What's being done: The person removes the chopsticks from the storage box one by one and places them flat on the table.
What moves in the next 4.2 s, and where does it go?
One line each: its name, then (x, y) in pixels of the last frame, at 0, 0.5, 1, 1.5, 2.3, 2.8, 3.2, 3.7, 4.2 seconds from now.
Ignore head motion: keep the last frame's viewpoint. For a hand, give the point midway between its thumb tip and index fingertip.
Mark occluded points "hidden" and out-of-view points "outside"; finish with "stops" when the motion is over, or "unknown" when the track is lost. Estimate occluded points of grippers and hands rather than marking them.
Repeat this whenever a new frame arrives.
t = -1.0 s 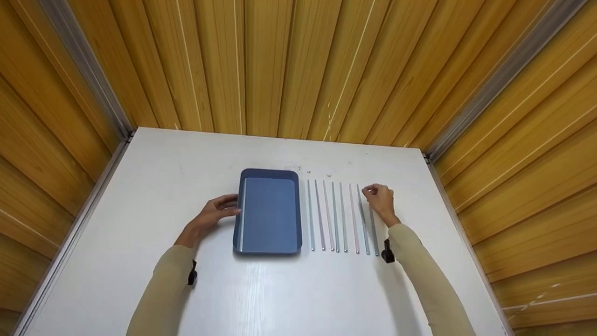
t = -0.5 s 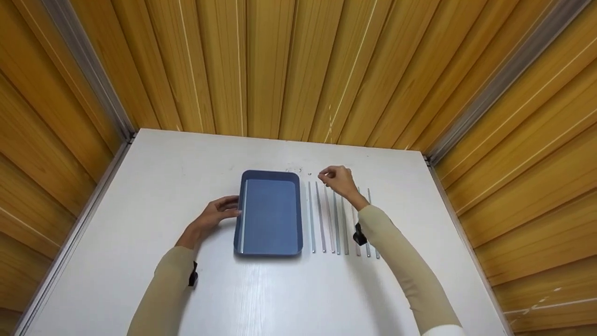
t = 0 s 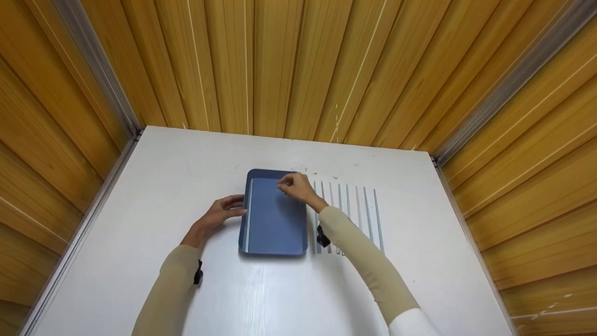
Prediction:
pale green chopstick: (249, 215) (249, 215) (249, 215) (261, 214) (279, 212) (282, 207) (288, 202) (309, 202) (330, 196)
right hand: (283, 188) (257, 206) (257, 206) (264, 208) (277, 207) (279, 202) (285, 196) (303, 193) (327, 190)

